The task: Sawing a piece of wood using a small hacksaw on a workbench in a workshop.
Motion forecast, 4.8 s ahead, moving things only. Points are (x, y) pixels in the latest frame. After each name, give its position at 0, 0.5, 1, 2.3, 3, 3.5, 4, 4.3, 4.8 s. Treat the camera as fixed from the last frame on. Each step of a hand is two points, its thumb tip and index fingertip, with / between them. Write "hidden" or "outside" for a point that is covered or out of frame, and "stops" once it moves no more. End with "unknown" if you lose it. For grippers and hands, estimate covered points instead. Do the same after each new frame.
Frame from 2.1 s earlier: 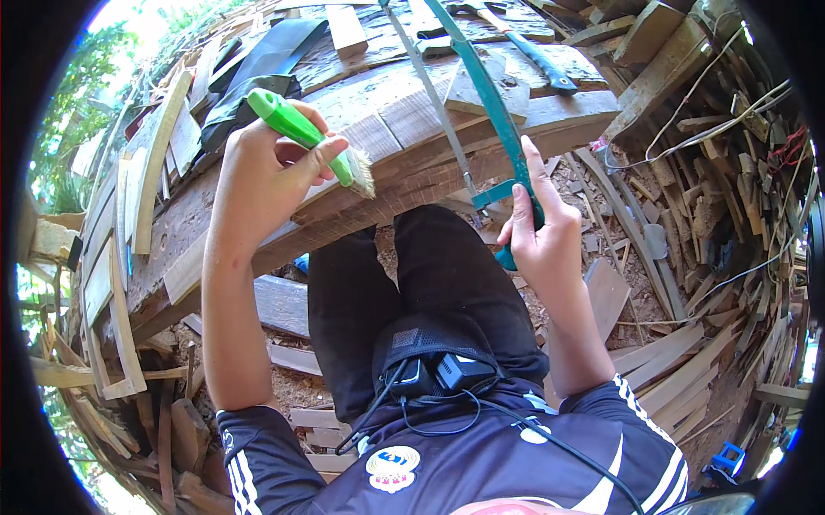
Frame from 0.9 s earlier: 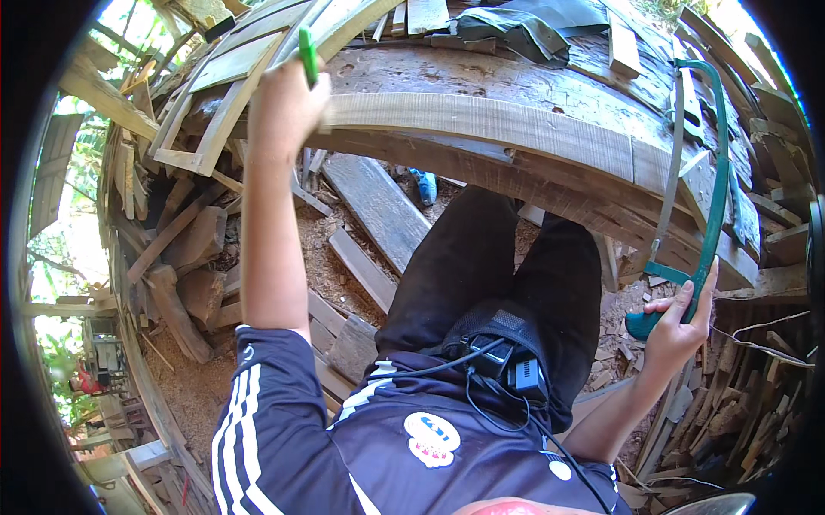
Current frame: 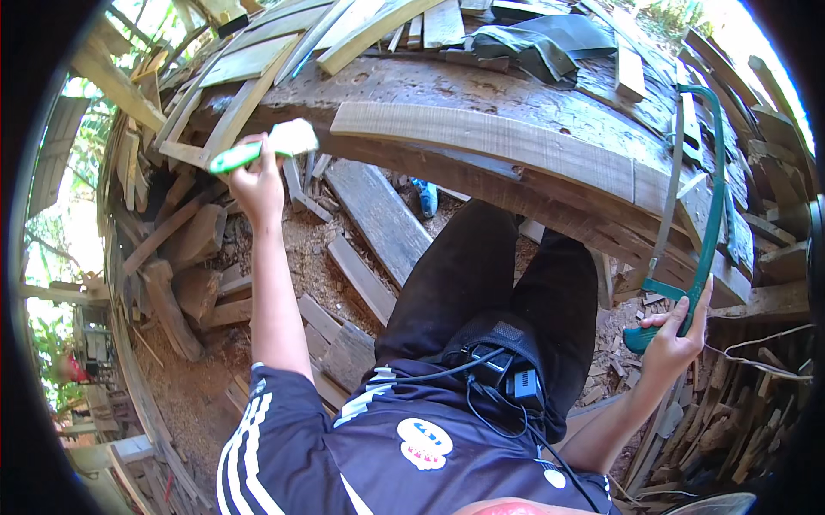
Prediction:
green-handled paintbrush: (264, 148) (301, 134) (375, 122) (424, 75) (448, 92) stops
teal hacksaw: (703, 212) (700, 216) (703, 225) (693, 220) (695, 225) (691, 236) stops
left hand: (264, 141)/(260, 140) (280, 136)/(284, 136) (342, 123)/(347, 122) (397, 79)/(342, 52) (603, 213)/(593, 136) (602, 214)/(590, 145) (600, 213)/(586, 150) stops
right hand: (685, 298)/(707, 274) (683, 302)/(705, 275) (680, 300)/(705, 274) (661, 297)/(694, 272) (665, 302)/(697, 277) (662, 311)/(693, 286) (657, 317)/(691, 289) (656, 323)/(691, 295) (655, 324)/(689, 296)

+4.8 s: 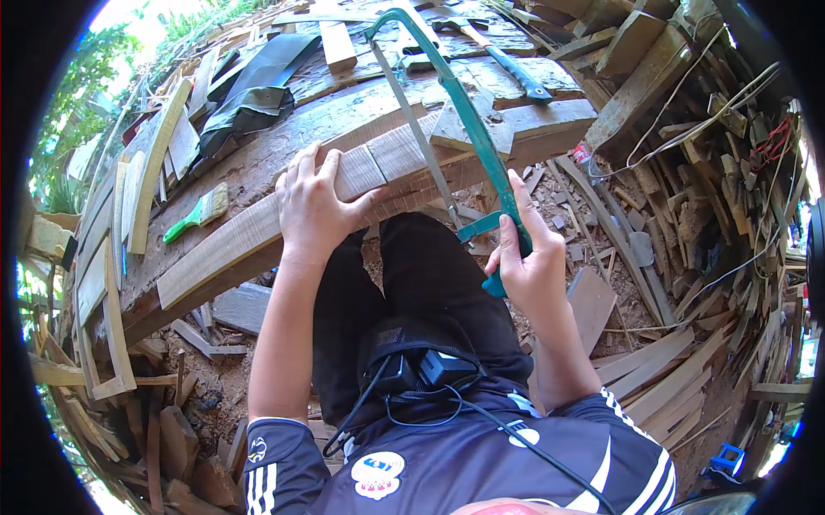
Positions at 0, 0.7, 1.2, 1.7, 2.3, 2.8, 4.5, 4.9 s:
teal hacksaw: (462, 129) (440, 116) (445, 111) (406, 93) (406, 96) (405, 112) (442, 105) (437, 106)
short wooden strip: (363, 131) (363, 131) hidden hidden hidden hidden (330, 105) (329, 103)
left hand: (379, 190)/(331, 153) (339, 192)/(308, 154) (342, 182)/(309, 143) (345, 157)/(308, 116) (342, 160)/(308, 119) (353, 191)/(318, 143) (366, 191)/(361, 134) (350, 173)/(331, 139)
right hand: (499, 223)/(510, 172) (472, 218)/(489, 164) (474, 202)/(487, 154) (435, 210)/(442, 144) (426, 209)/(443, 156) (428, 230)/(444, 180) (474, 214)/(492, 166) (467, 203)/(483, 156)

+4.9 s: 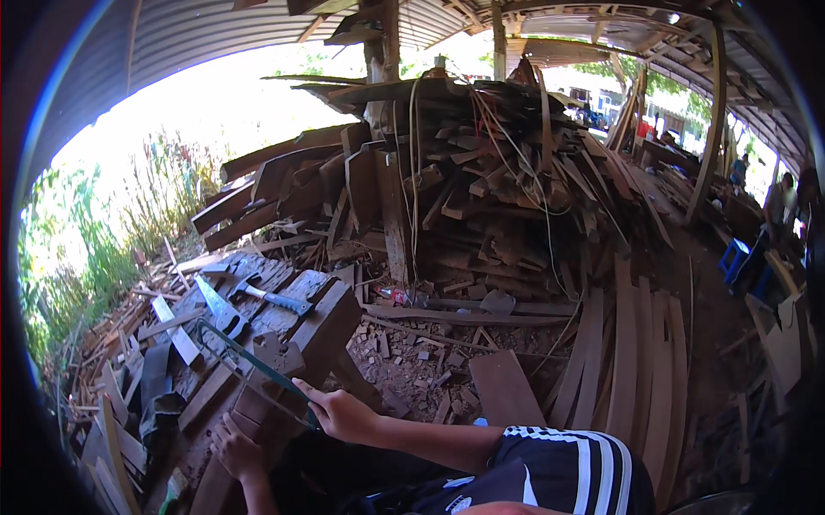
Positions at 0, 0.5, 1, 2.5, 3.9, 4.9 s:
teal hacksaw: (253, 366) (260, 349) hidden (243, 385) (302, 405) (266, 394)
long wooden plank: (235, 440) (233, 416) hidden (230, 441) stops
left hand: (248, 433)/(222, 417) (239, 415)/(228, 401) (295, 392)/(281, 371) (269, 418)/(236, 410) (269, 412)/(236, 402) (267, 410)/(233, 399)
right hand: (311, 408)/(297, 375) (311, 389)/(299, 360) (302, 404)/(282, 360) (308, 415)/(284, 390) (370, 429)/(336, 401) (311, 413)/(284, 386)

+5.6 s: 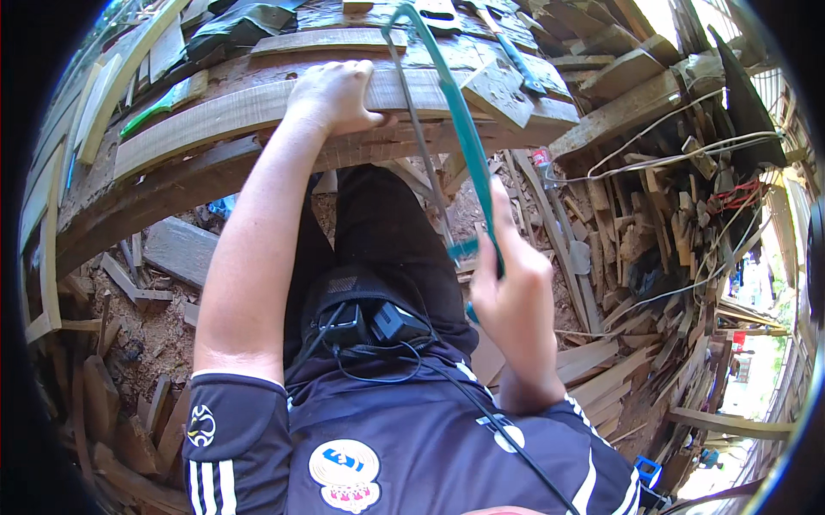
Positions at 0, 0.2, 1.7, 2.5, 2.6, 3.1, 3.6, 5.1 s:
teal hacksaw: (462, 142) (408, 71) (456, 140) (432, 86) (428, 73) (430, 83) (448, 122) (411, 75)
long wooden plank: (313, 94) (297, 111) (314, 94) (309, 99) (311, 101) (310, 100) (310, 95) (304, 103)
left hand: (385, 119)/(358, 79) (367, 126)/(347, 86) (378, 114)/(362, 78) (379, 116)/(358, 78) (379, 119)/(358, 81) (385, 118)/(359, 74) (383, 113)/(359, 69) (360, 113)/(347, 73)
right hand: (488, 241)/(500, 182) (446, 180)/(458, 120) (484, 225)/(490, 162) (452, 173)/(467, 114) (442, 143)/(459, 90) (448, 164)/(462, 106) (465, 191)/(477, 130) (417, 191)/(438, 116)

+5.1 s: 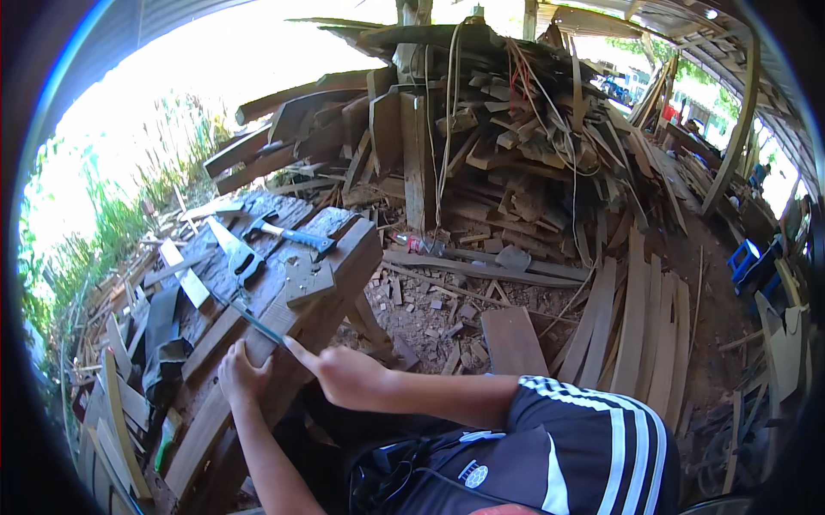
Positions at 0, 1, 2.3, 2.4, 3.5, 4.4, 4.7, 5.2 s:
teal hacksaw: (260, 327) (262, 321) (247, 307) (255, 316) (272, 329) (273, 330) (278, 333) (261, 317)
long wooden plank: (239, 380) (237, 367) (239, 364) (234, 363) (228, 352) (238, 363) stops
left hand: (271, 358)/(242, 341) (258, 358)/(230, 339) (256, 360)/(230, 342) (254, 361)/(227, 342) (249, 354)/(224, 336) (254, 362)/(228, 345) (258, 365)/(233, 349) (260, 363)/(235, 345)
right hand: (330, 379)/(294, 333) (327, 378)/(297, 333) (298, 357)/(274, 318) (320, 380)/(290, 334) (344, 397)/(308, 350) (354, 390)/(319, 341) (360, 389)/(325, 343) (330, 371)/(298, 326)

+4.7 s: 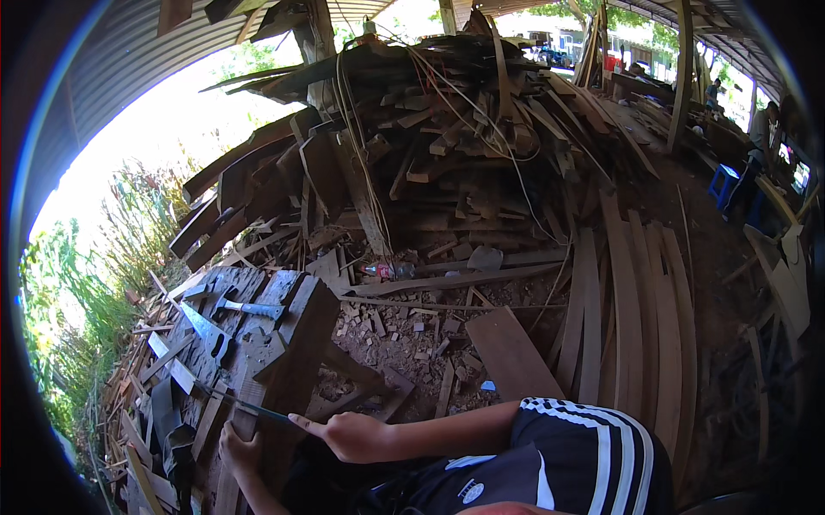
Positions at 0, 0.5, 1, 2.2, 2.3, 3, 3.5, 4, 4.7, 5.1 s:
teal hacksaw: (251, 408) (235, 397) (277, 408) (274, 403) (268, 400) (226, 395) (259, 405) (279, 402) (248, 398) (292, 400)
long wooden plank: (240, 438) (239, 438) (235, 443) (241, 453) (239, 452) (244, 455) (242, 452) (236, 450) stops
left hand: (255, 434)/(230, 424) (256, 432)/(231, 421) (258, 424)/(233, 417) (266, 418)/(240, 415) (266, 418)/(241, 414) (268, 421)/(240, 417) (267, 417)/(242, 415) stops
right hand: (339, 442)/(295, 408) (308, 431)/(269, 397) (364, 437)/(317, 404) (325, 417)/(287, 397) (320, 416)/(283, 395) (281, 408)/(251, 385) (311, 413)/(272, 392) (343, 416)/(301, 396) (277, 407)/(248, 385) (348, 418)/(307, 396)

